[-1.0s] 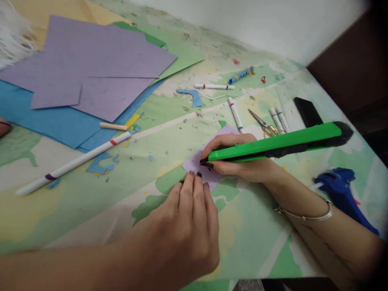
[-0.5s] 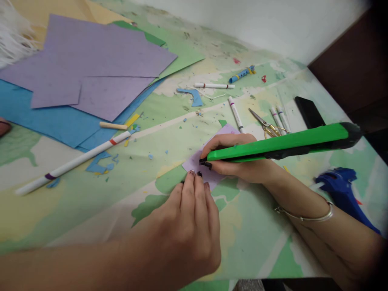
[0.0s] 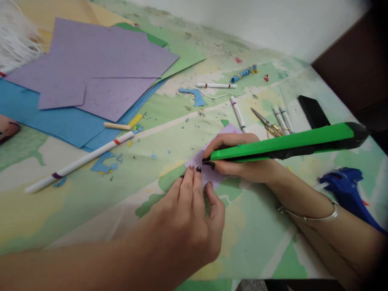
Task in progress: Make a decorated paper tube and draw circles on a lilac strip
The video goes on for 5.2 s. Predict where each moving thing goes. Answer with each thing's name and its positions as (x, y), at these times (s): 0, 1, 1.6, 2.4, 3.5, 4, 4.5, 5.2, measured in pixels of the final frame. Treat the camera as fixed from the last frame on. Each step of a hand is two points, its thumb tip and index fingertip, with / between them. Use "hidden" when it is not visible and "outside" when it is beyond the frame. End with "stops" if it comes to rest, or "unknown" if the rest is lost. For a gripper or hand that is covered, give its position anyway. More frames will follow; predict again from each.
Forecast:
green utility knife: (286, 145) (293, 149) (294, 151) (301, 169) (301, 169) (314, 150) (314, 155) (286, 184)
lilac paper strip with circles: (213, 157) (212, 157) (212, 158) (213, 156) (213, 157) (217, 158) (219, 158) (239, 101)
left hand: (209, 205)/(212, 191) (208, 204)/(212, 191) (207, 206)/(213, 191) (207, 205)/(213, 190) (206, 204)/(213, 189) (210, 184)/(200, 168) (207, 180)/(195, 160) (227, 155)/(224, 138)
right hand: (214, 163)/(207, 160) (217, 163)/(212, 160) (216, 163)/(211, 160) (216, 165)/(212, 163) (215, 164)/(212, 161) (229, 146)/(228, 143) (238, 133)/(236, 126) (239, 143)/(261, 129)

